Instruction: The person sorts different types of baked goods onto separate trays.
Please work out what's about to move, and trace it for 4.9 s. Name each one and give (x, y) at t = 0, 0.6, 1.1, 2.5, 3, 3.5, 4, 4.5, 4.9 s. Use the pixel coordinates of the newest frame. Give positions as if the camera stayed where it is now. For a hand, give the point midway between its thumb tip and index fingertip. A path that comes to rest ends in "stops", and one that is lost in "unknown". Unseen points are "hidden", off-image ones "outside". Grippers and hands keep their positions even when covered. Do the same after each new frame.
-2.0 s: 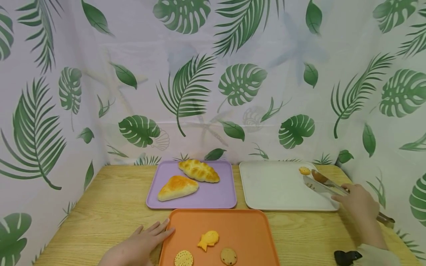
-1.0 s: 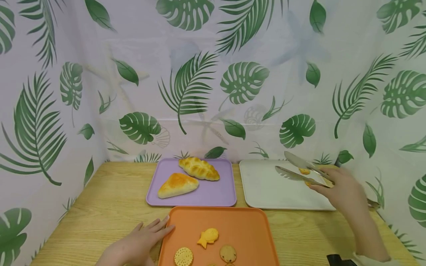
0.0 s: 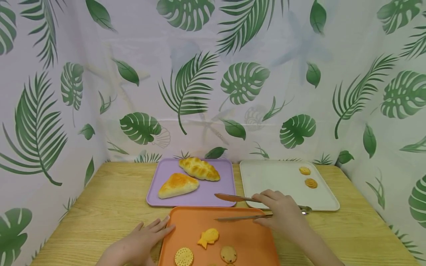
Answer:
metal serving tongs: (261, 208) (240, 226) (246, 222) (320, 183) (317, 179) (318, 176) (327, 184) (310, 196) (281, 210)
fish-shaped cookie: (208, 237) (208, 237) (212, 231) (286, 172) stops
right hand: (256, 204) (241, 222) (246, 215) (310, 179) (308, 174) (309, 171) (315, 178) (299, 191) (275, 206)

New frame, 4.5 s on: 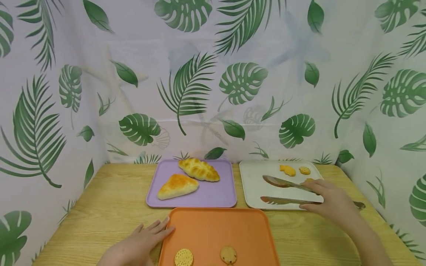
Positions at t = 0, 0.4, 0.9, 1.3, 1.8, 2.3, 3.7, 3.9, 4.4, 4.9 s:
metal serving tongs: (310, 196) (281, 210) (262, 230) (259, 229) (255, 233) (262, 225) (328, 195) (330, 197) (326, 193) (331, 189)
chocolate chip cookie: (228, 255) (228, 255) (228, 255) (224, 249) (224, 247) (228, 236) (294, 187) (297, 188) (296, 184) (293, 185)
right hand: (299, 191) (274, 206) (259, 224) (255, 224) (252, 229) (258, 220) (317, 190) (319, 191) (316, 187) (318, 183)

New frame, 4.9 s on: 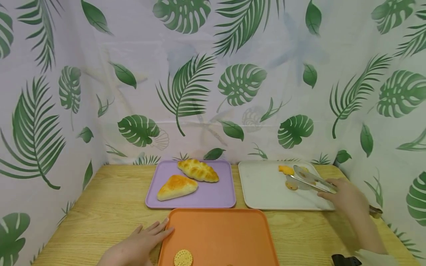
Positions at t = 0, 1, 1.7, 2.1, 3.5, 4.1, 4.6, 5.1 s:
metal serving tongs: (329, 189) (287, 198) (263, 234) (260, 242) (278, 201) (292, 178) (295, 173) (295, 171)
dark brown pretzel-shaped cookie: outside outside outside hidden (245, 216) (260, 183) (267, 174) (268, 168)
right hand: (317, 183) (280, 194) (260, 229) (256, 239) (273, 199) (285, 174) (287, 170) (288, 166)

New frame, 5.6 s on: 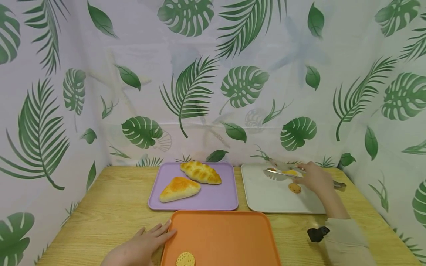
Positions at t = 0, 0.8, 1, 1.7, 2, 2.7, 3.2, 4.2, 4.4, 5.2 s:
metal serving tongs: (302, 175) (301, 193) (294, 196) (257, 224) (248, 243) (249, 242) (264, 223) (305, 196) (308, 195) (311, 194)
plain round golden cookie: hidden hidden hidden outside outside (219, 265) (233, 240) (268, 197) (272, 196) (281, 188)
right hand: (294, 171) (292, 189) (285, 192) (254, 220) (245, 236) (247, 238) (262, 219) (295, 191) (298, 191) (302, 188)

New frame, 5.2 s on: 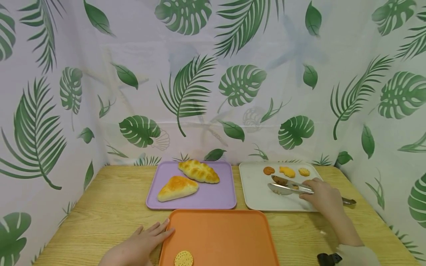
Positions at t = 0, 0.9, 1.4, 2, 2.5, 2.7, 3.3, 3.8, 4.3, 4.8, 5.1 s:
metal serving tongs: (309, 192) (303, 186) (281, 194) (247, 219) (227, 240) (223, 244) (234, 236) (250, 220) (272, 202) (284, 196) (285, 194)
round yellow dotted cracker: (184, 259) (184, 259) (184, 259) (184, 259) (184, 259) (184, 259) (199, 244) (215, 225) (236, 200) (250, 190) (254, 187)
right hand: (299, 186) (294, 181) (272, 191) (243, 214) (226, 235) (221, 240) (231, 231) (246, 216) (265, 198) (276, 191) (279, 188)

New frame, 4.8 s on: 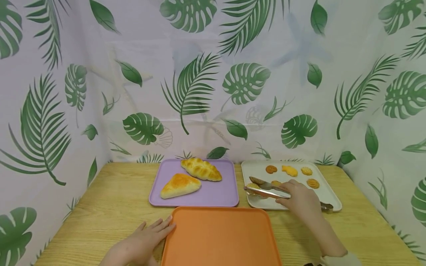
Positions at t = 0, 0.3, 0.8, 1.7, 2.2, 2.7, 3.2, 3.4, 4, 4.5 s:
metal serving tongs: (286, 195) (287, 192) (285, 182) (279, 173) (284, 176) (286, 185) (282, 193) (277, 196) (251, 220) (233, 245)
round yellow dotted cracker: (253, 188) (257, 185) (258, 175) (253, 168) stops
right hand: (278, 189) (281, 187) (279, 177) (275, 169) (279, 171) (278, 180) (274, 188) (270, 192) (246, 216) (229, 241)

